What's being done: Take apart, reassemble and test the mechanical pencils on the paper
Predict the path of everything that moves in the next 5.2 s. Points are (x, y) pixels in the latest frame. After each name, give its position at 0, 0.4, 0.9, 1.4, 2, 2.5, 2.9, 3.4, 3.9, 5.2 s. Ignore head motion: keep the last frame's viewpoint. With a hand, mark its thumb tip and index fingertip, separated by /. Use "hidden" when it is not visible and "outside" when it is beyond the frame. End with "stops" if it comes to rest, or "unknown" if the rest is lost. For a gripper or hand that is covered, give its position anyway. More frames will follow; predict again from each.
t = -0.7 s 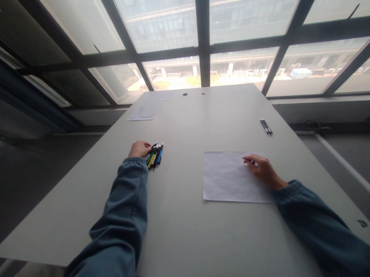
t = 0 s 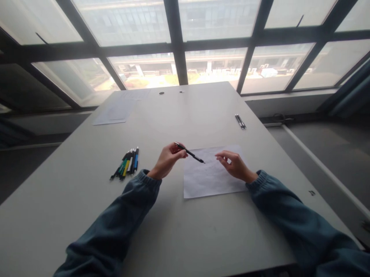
black pen barrel: (191, 153) (207, 153) (211, 151) stops
left hand: (187, 151)/(186, 148) (201, 155)/(200, 152) (197, 156)/(197, 152) (196, 154)/(196, 152) (196, 155)/(196, 153) (196, 155)/(196, 153) (197, 154)/(196, 153) (197, 155)/(196, 153) (197, 154)/(196, 154) (196, 154)/(196, 157)
right hand: (219, 158)/(215, 157) (222, 154)/(220, 154) (224, 152)/(224, 151) (225, 151)/(225, 151) (225, 151)/(225, 151) (225, 151)/(225, 151) stops

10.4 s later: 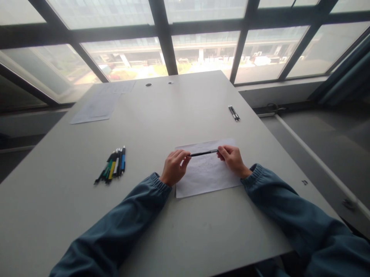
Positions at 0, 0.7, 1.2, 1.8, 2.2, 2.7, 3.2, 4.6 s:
left hand: (190, 157)/(190, 158) (189, 157)/(190, 157) (187, 156)/(187, 165) (191, 156)/(189, 152) (190, 156)/(190, 154) (189, 156)/(188, 159) (186, 155)/(189, 153) (187, 156)/(190, 154)

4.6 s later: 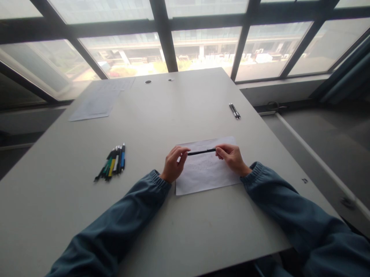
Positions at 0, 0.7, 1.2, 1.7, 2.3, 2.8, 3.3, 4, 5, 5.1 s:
black pen barrel: (203, 152) (204, 153) (205, 153) (206, 153) (210, 150) (222, 138) (216, 148) (213, 149) stops
thin pen refill: hidden hidden hidden hidden (193, 151) (193, 143) (201, 152) (203, 156) (207, 153) (207, 154)
small pen tip cone: hidden hidden hidden hidden (189, 151) (181, 146) (191, 154) (193, 156) (190, 156) (189, 155)
left hand: (187, 154)/(190, 152) (191, 155)/(189, 155) (191, 155)/(192, 153) (192, 156)/(195, 151) (190, 153)/(191, 152) (183, 148)/(183, 149) (192, 154)/(193, 154) (193, 157)/(195, 157) (192, 156)/(191, 153) (192, 155)/(190, 155)
right hand: (216, 149)/(214, 151) (213, 153)/(211, 150) (213, 153)/(210, 153) (213, 153)/(210, 152) (217, 150)/(214, 149) (228, 141)/(226, 139) (221, 148)/(219, 147) (213, 156)/(211, 156) (215, 153)/(216, 155) (216, 150)/(218, 155)

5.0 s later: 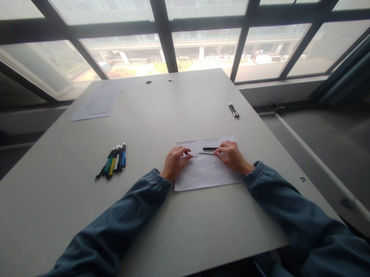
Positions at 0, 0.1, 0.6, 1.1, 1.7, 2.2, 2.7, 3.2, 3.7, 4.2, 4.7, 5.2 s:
left hand: (192, 155)/(191, 153) (192, 155)/(190, 155) (189, 154)/(192, 151) (188, 150)/(189, 149) (193, 157)/(193, 157) (192, 155)/(192, 155) (192, 155)/(192, 155) (194, 158)/(195, 159) (196, 159)/(196, 159) (187, 150)/(190, 148) (191, 153)/(190, 153) (194, 156)/(194, 154)
right hand: (215, 153)/(216, 155) (216, 150)/(217, 155) (218, 147)/(218, 154) (222, 144)/(219, 145) (215, 154)/(214, 155) (215, 153)/(216, 155) (215, 153)/(216, 155) (213, 156)/(213, 158) (212, 159)/(211, 161) (213, 155)/(213, 157) stops

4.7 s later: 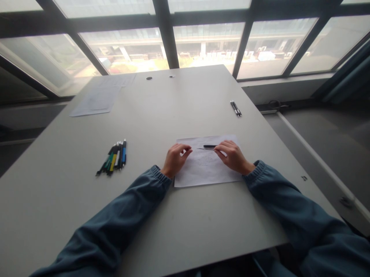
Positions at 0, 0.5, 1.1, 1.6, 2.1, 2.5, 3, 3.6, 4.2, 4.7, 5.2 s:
black pen barrel: (213, 146) (213, 146) (213, 146) (213, 146) (213, 146) (215, 147) (220, 140) (219, 141) (213, 148) (208, 152) (208, 151)
thin pen refill: (206, 148) (205, 151) (204, 153) (204, 156) (204, 154) (203, 153) (195, 141) (198, 145) (198, 150) hidden hidden
small pen tip cone: (191, 149) (194, 151) (196, 153) (196, 156) (195, 155) (194, 154) (187, 146) (190, 148) (192, 151) (195, 153) (195, 153)
left hand: (192, 151)/(191, 150) (195, 153)/(195, 152) (197, 156)/(197, 153) (198, 158)/(199, 157) (196, 155)/(196, 156) (196, 155)/(196, 156) (187, 147)/(188, 148) (191, 149)/(191, 150) (193, 152)/(194, 153) (196, 155)/(197, 155) (197, 156)/(194, 153)
right hand: (216, 151)/(215, 153) (215, 152)/(214, 154) (214, 154)/(213, 156) (213, 156)/(212, 159) (221, 144)/(217, 141) (218, 148)/(216, 147) (224, 141)/(221, 141) (223, 142)/(220, 142) (218, 147)/(215, 148) (213, 152)/(211, 152) (213, 152)/(211, 152)

